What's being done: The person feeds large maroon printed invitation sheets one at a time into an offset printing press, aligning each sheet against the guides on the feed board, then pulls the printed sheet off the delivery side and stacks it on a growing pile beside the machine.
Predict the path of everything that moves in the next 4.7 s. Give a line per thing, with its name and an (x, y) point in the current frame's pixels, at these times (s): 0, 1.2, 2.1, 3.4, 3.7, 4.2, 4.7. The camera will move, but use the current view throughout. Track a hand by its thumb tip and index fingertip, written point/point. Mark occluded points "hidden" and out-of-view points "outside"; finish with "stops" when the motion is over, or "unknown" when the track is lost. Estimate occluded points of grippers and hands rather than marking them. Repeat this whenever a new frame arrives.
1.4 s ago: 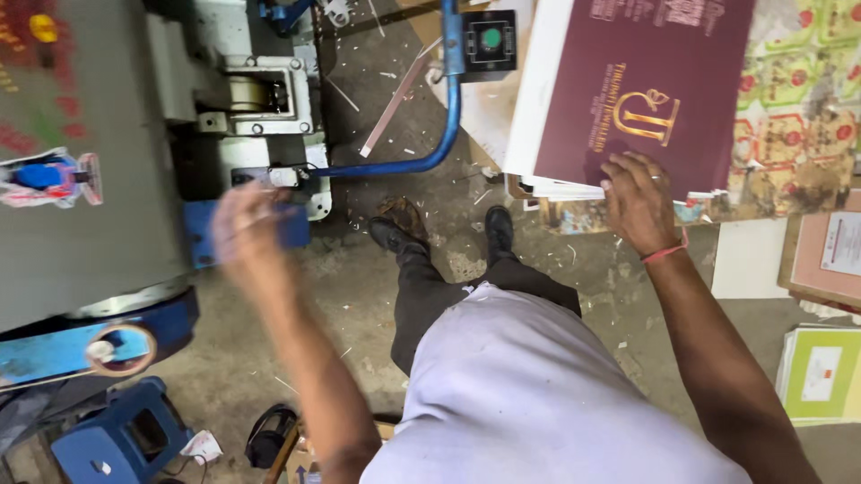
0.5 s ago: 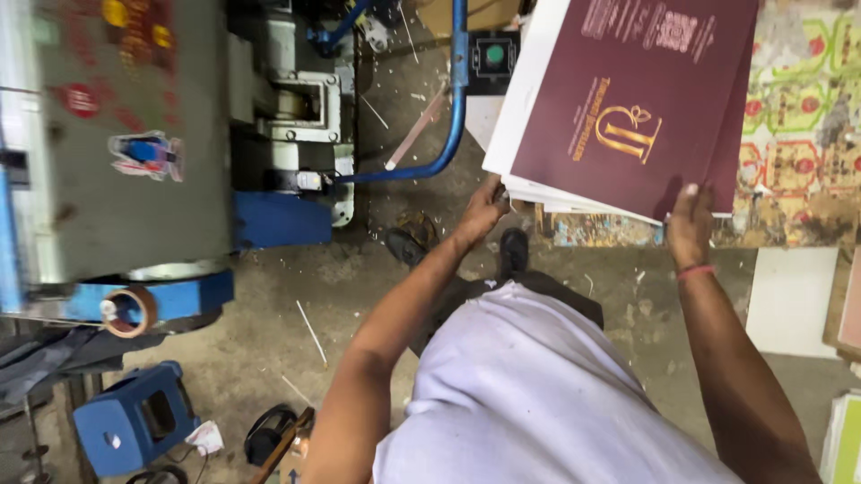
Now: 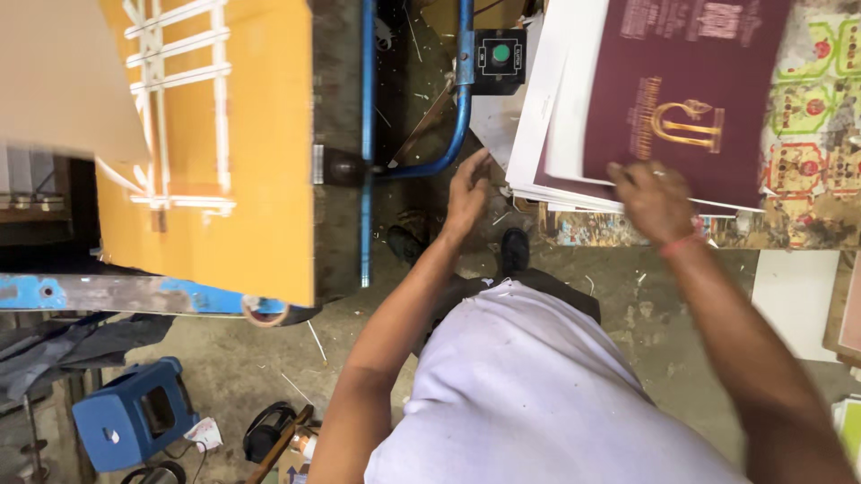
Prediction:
maroon printed sheet: (673, 74) (633, 85) outside hidden hidden hidden (13, 52)
maroon printed sheet: hidden hidden (691, 40) (627, 73) (616, 62) (628, 8) outside
left hand: (485, 183)/(488, 147) (520, 179)/(510, 148) (429, 87)/(453, 27) unknown
right hand: (633, 190)/(616, 167) (570, 199)/(542, 181) (616, 128)/(635, 88) (551, 181)/(510, 171) (524, 169)/(496, 161) (520, 170)/(517, 134) (554, 112)/(566, 89)

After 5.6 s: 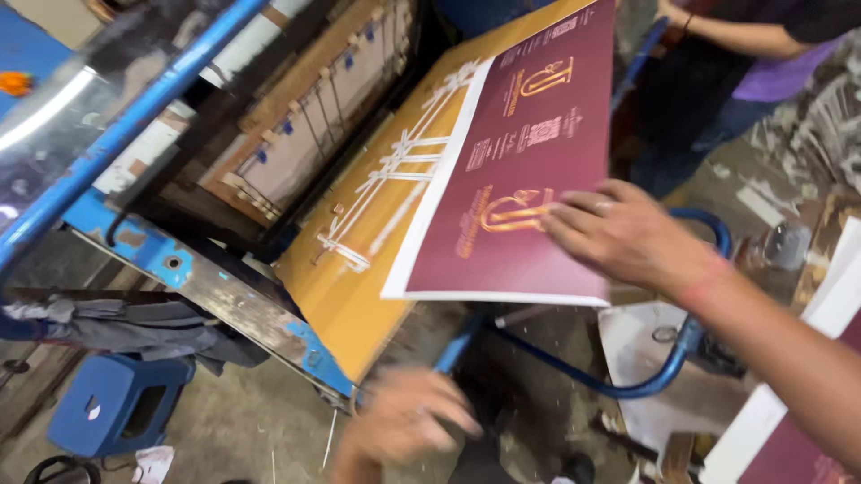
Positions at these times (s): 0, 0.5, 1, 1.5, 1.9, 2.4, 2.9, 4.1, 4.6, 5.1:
maroon printed sheet: (518, 155) outside (807, 417) (853, 230) (557, 184) (417, 182) (417, 182) (417, 182) hidden hidden
maroon printed sheet: (807, 423) (807, 423) (807, 423) (807, 423) (807, 423) (807, 423) outside outside outside outside
left hand: (443, 415)/(461, 398) (652, 410)/(652, 401) (617, 410)/(625, 395) (617, 351)/(631, 312) (418, 268)/(420, 254) (296, 239)/(292, 234) unknown
right hand: (583, 248)/(553, 225) outside outside (767, 391)/(780, 371) (591, 294)/(591, 272) (686, 376)/(687, 366) outside/(695, 449) outside outside outside/(737, 480)

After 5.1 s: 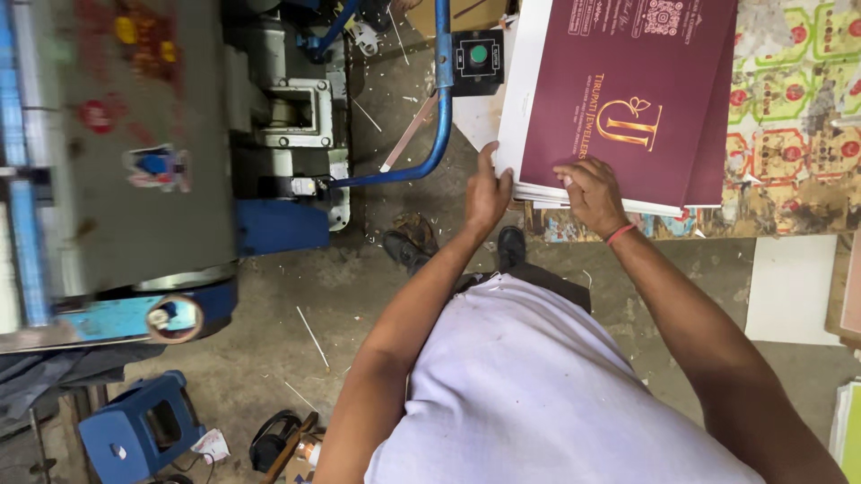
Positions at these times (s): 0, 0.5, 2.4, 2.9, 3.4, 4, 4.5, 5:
maroon printed sheet: (619, 74) (628, 11) hidden hidden hidden outside hidden hidden
maroon printed sheet: hidden hidden (622, 68) (615, 44) outside outside (143, 52) hidden
maroon printed sheet: hidden hidden hidden hidden hidden (526, 5) (526, 5) (562, 49)
left hand: (505, 172)/(495, 144) (512, 152)/(518, 138) unknown
right hand: (567, 176)/(557, 169) (569, 172)/(562, 159) (547, 168)/(542, 162) (502, 163)/(487, 147) (559, 167)/(560, 123) (414, 114)/(367, 94) (408, 81)/(394, 44) (512, 154)/(496, 125)

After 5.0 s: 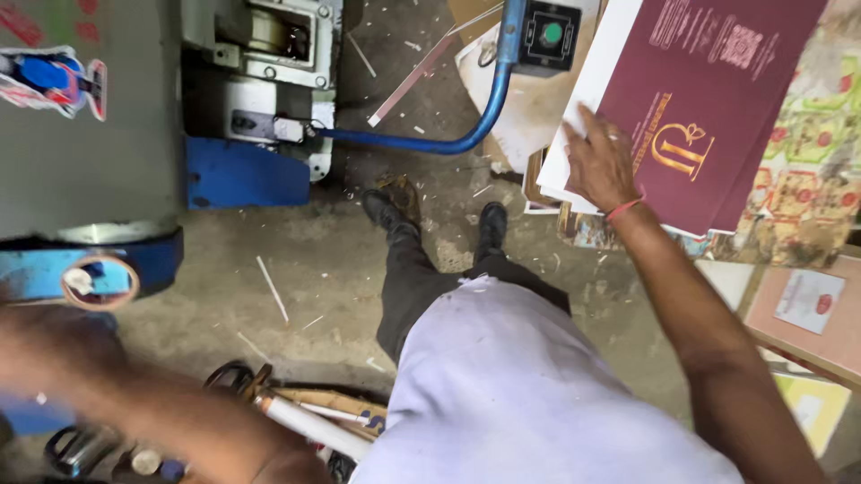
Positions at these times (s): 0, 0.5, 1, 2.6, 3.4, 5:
maroon printed sheet: (693, 81) (724, 70) (751, 35) hidden hidden hidden
maroon printed sheet: hidden hidden hidden (712, 82) (734, 19) hidden
left hand: (60, 219)/(40, 208) (521, 164)/(511, 128) (632, 152)/(674, 120) (77, 224)/(64, 221) (618, 150)/(639, 117) unknown
right hand: (567, 160)/(558, 126) (549, 172)/(538, 146) (639, 167)/(668, 135) (589, 172)/(550, 158) (626, 178)/(644, 135) (578, 156)/(553, 138)

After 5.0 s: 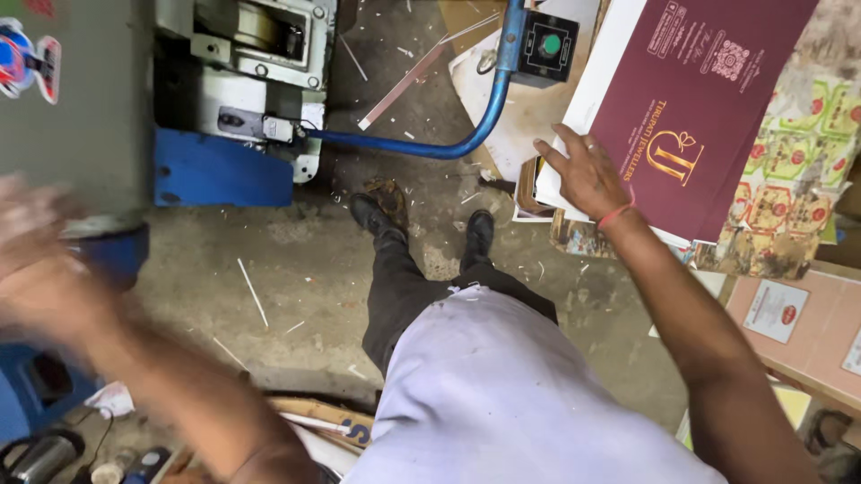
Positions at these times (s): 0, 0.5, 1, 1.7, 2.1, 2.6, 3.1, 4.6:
maroon printed sheet: (686, 87) (682, 79) (668, 94) (674, 87) (676, 73) (691, 29) (744, 28) hidden
right hand: (566, 175)/(541, 156) (556, 159)/(537, 146) (564, 195)/(559, 171) (603, 16)/(605, 27) (551, 134)/(557, 135) (625, 142)/(621, 129) (624, 192)/(648, 159) (576, 173)/(577, 150)

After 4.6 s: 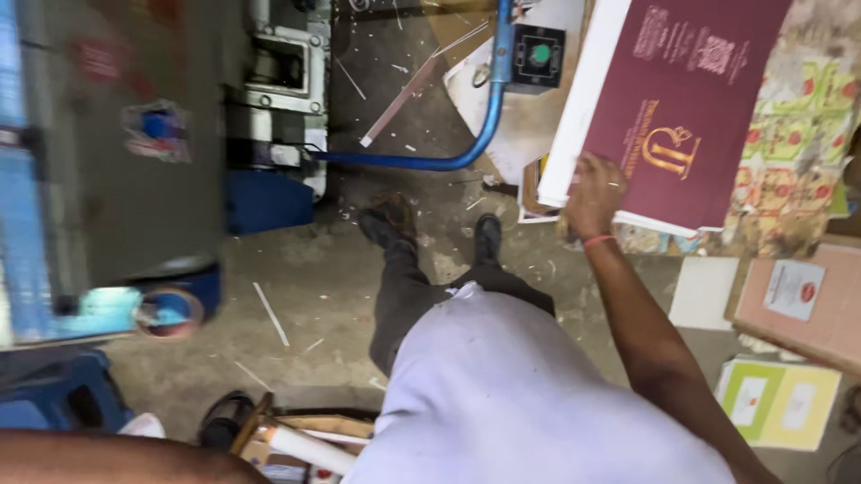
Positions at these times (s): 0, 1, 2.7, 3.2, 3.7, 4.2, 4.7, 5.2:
maroon printed sheet: (666, 81) (687, 40) hidden hidden hidden outside hidden hidden
maroon printed sheet: hidden hidden (653, 76) (650, 50) (685, 9) outside outside hidden
maroon printed sheet: hidden hidden hidden hidden (600, 135) (600, 135) (652, 34) (644, 83)
left hand: (51, 280)/(38, 275) (577, 164)/(594, 127) unknown
right hand: (578, 183)/(577, 162) (581, 189)/(591, 149) (557, 178)/(528, 156) (528, 178)/(520, 154) (627, 150)/(648, 132) (388, 120)/(347, 99) (549, 158)/(555, 156) (551, 175)/(520, 159)

